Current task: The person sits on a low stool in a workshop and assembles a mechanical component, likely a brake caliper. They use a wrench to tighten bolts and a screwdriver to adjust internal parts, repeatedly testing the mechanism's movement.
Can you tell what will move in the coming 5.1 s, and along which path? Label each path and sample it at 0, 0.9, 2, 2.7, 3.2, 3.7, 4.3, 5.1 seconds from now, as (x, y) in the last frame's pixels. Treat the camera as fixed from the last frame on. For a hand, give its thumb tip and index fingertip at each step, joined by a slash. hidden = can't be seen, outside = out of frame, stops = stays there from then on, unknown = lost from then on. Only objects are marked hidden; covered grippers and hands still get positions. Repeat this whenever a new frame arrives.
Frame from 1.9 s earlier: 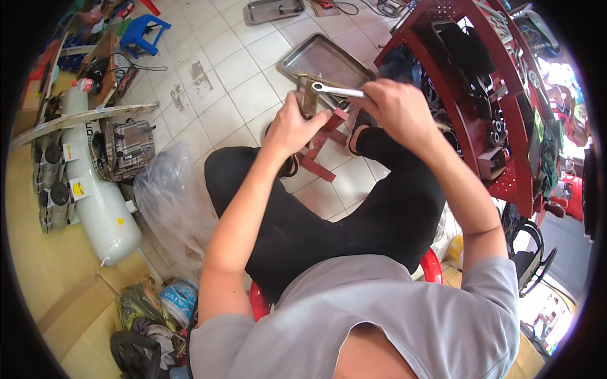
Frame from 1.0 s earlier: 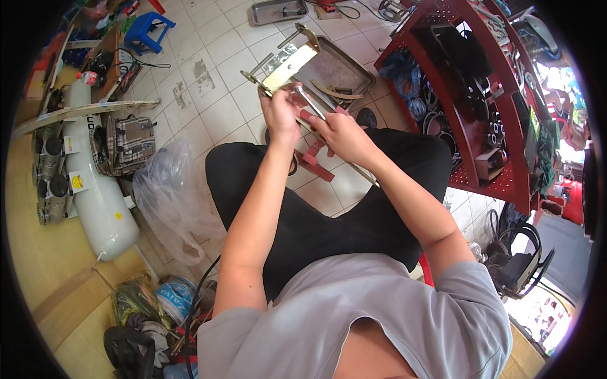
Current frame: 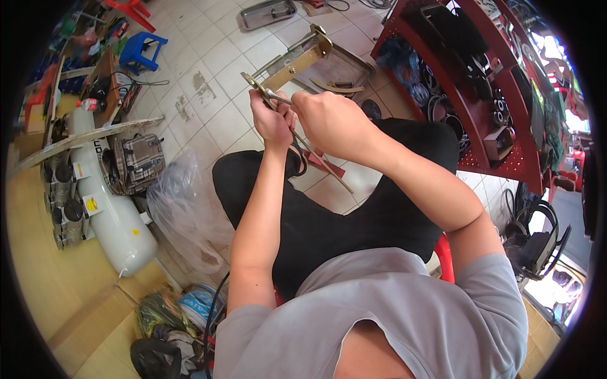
silver combination wrench: (283, 99) (288, 108) (283, 106) (365, 46) (379, 41) (358, 47) (376, 45) (382, 44)
brass bracket with threaded screws: (292, 64) (304, 72) (292, 66) (305, 68) (338, 58) (335, 63) (338, 57) (343, 57)
long curved brass arm: (317, 158) (327, 184) (336, 179) (319, 156) (317, 146) (301, 137) (310, 104) (316, 96)
left hand: (251, 88)/(273, 107) (262, 88)/(278, 104) (263, 89)/(275, 104) (270, 81)/(286, 108) (304, 73)/(311, 73) (293, 64)/(299, 57) (296, 64)/(296, 60) (303, 72)/(298, 59)
right hand: (304, 114)/(308, 113) (307, 134)/(310, 125) (308, 129)/(302, 103) (342, 61)/(340, 51) (357, 50)/(355, 48) (365, 47)/(347, 56) (372, 65)/(358, 48) (376, 65)/(364, 47)

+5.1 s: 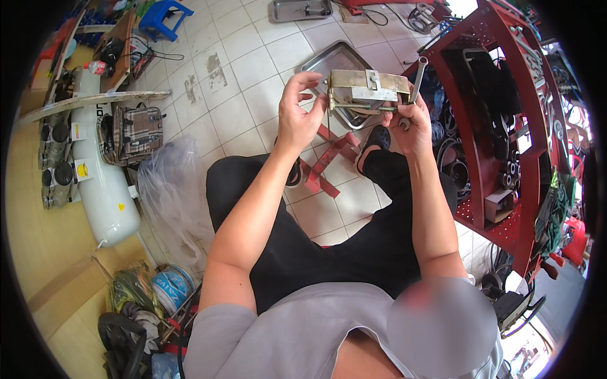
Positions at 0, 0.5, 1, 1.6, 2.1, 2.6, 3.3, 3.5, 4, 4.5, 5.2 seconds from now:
silver combination wrench: (416, 87) (416, 88) (418, 87) (416, 87) (411, 87) (421, 87) (420, 88) (420, 89) (427, 89) (424, 92) (437, 93)
brass bracket with threaded screws: (369, 89) (369, 91) (371, 89) (369, 91) (361, 93) (373, 89) (369, 92) (369, 92) (379, 89) (374, 90) (390, 86)
long curved brass arm: (328, 125) (327, 128) hidden hidden (324, 131) (338, 126) (342, 135) (344, 138) (351, 133) (362, 135) (367, 128)
left hand: (321, 94)/(319, 78) (320, 95)/(318, 83) (326, 99)/(322, 86) (321, 85)/(320, 86) (310, 75)/(311, 105) (322, 88)/(323, 77) (322, 71)/(311, 102) (320, 70)/(316, 107) (328, 92)/(329, 76) (322, 71)/(314, 97) (336, 91)/(337, 71)
right hand: (403, 108)/(395, 84) (403, 110)/(394, 85) (406, 109)/(396, 84) (404, 110)/(393, 85) (398, 112)/(387, 84) (407, 109)/(398, 83) (405, 112)/(394, 84) (405, 113)/(393, 85) (413, 111)/(402, 84) (408, 113)/(402, 85) (421, 111)/(415, 88)

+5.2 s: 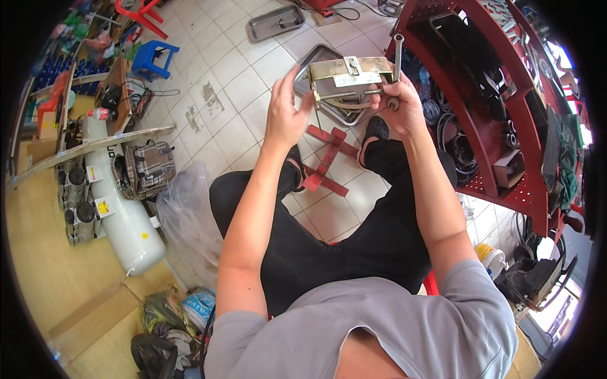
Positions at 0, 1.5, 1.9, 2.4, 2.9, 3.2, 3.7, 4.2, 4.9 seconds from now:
silver combination wrench: (397, 65) (412, 44) (400, 40) (405, 43) (368, 47) (343, 107) (346, 56) (349, 57) (352, 57)
brass bracket with threaded screws: (351, 73) (377, 45) (366, 45) (370, 45) (336, 55) (299, 95) (323, 70) (351, 55) (339, 64)
long curved brass arm: (317, 116) (350, 108) (347, 104) stops
left hand: (304, 92)/(301, 74) (326, 105)/(323, 111) (323, 108)/(323, 109) (343, 113)/(337, 108) (312, 63)/(308, 44) (264, 92)/(271, 91) (303, 82)/(311, 83) (336, 73)/(338, 78) (350, 75)/(357, 76)
right hand: (387, 88)/(376, 67) (403, 53)/(398, 46) (391, 51)/(385, 44) (394, 53)/(389, 45) (364, 52)/(359, 59) (338, 74)/(322, 96) (336, 70)/(336, 63) (358, 56)/(358, 54) (359, 78)/(363, 67)

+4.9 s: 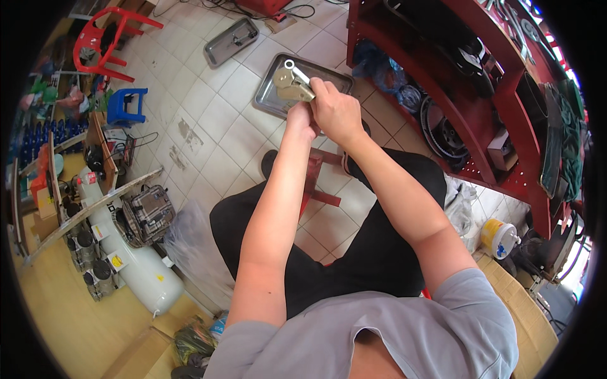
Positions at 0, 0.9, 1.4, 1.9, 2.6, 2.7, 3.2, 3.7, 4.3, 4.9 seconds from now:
silver combination wrench: (301, 78) (324, 62) (336, 54) (300, 99) (307, 110) (307, 108) (303, 106) stops
brass bracket with threaded screws: (292, 85) (351, 73) (328, 75) (293, 125) (302, 133) (301, 132) stops
left hand: (308, 91)/(318, 89) (315, 115)/(311, 114) (280, 78)/(286, 68) (246, 151)/(255, 152) (277, 182)/(236, 152) (272, 176)/(222, 150) (273, 173)/(246, 144) (245, 173)/(248, 158) (240, 174)/(264, 162) (216, 171)/(254, 150)
right hand: (314, 98)/(315, 86) (359, 66)/(358, 82) (342, 66)/(338, 78) (308, 117)/(305, 130) (315, 127)/(312, 140) (313, 126)/(311, 139) (312, 126)/(310, 137) (312, 121)/(312, 140) (313, 120)/(311, 134) (314, 118)/(311, 132)

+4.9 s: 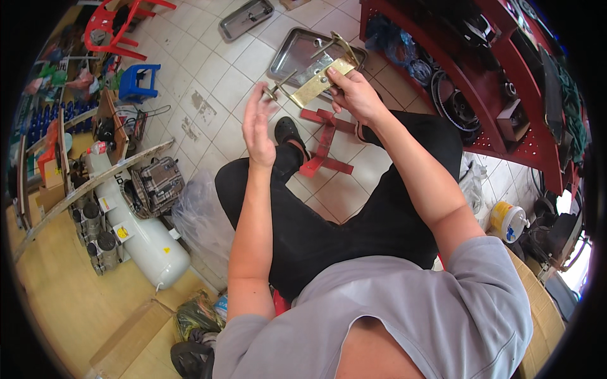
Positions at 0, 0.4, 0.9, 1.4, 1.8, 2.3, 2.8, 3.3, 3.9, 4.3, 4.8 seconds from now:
silver combination wrench: (322, 53) (329, 48) hidden hidden hidden hidden (331, 46) (347, 34) hidden hidden hidden
brass bracket with threaded screws: (317, 77) (323, 71) (335, 56) (328, 73) (324, 76) (342, 61) (336, 64) (335, 63) (326, 70) stops
left hand: (234, 111)/(271, 97) (259, 106)/(274, 95) (254, 108)/(267, 100) (270, 90)/(277, 78) (289, 90)/(282, 74) (296, 88)/(296, 79) (301, 94)/(281, 72) (312, 112)/(302, 95) (278, 89)/(281, 84) (284, 97)/(263, 78) (282, 100)/(265, 80)
right hand: (330, 67)/(328, 80) (335, 63)/(331, 73) (346, 53)/(340, 63) (341, 58)/(339, 69) (336, 64)/(334, 69) (354, 49)/(351, 54) (347, 55)/(342, 60) (346, 57)/(340, 61) (337, 64)/(334, 69) stops

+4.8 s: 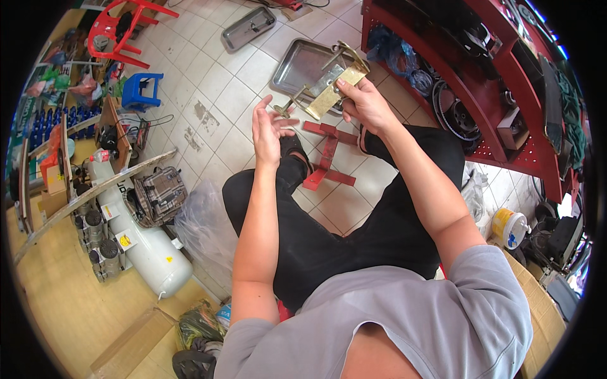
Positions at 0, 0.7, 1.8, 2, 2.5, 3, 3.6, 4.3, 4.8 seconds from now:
silver combination wrench: hidden hidden hidden (320, 83) (314, 103) (315, 97) (347, 74) (347, 73) (349, 68)
brass bracket with threaded screws: (331, 85) (330, 87) (298, 94) (283, 93) (289, 91) (298, 77) (304, 75) (309, 90) (310, 91)
left hand: (286, 115)/(269, 95) (283, 110)/(271, 94) (251, 72)/(247, 66) (245, 63)/(239, 57) (270, 63)/(261, 61) (275, 58)/(270, 56) (247, 82)/(245, 93) (257, 120)/(260, 113) (263, 128)/(253, 109)
right hand: (339, 79)/(336, 83) (339, 79)/(336, 84) (318, 134)/(320, 111) (326, 101)/(323, 100) (322, 117)/(319, 126) (322, 121)/(323, 124) (336, 83)/(328, 85) (339, 91)/(333, 83) (341, 89)/(335, 81)

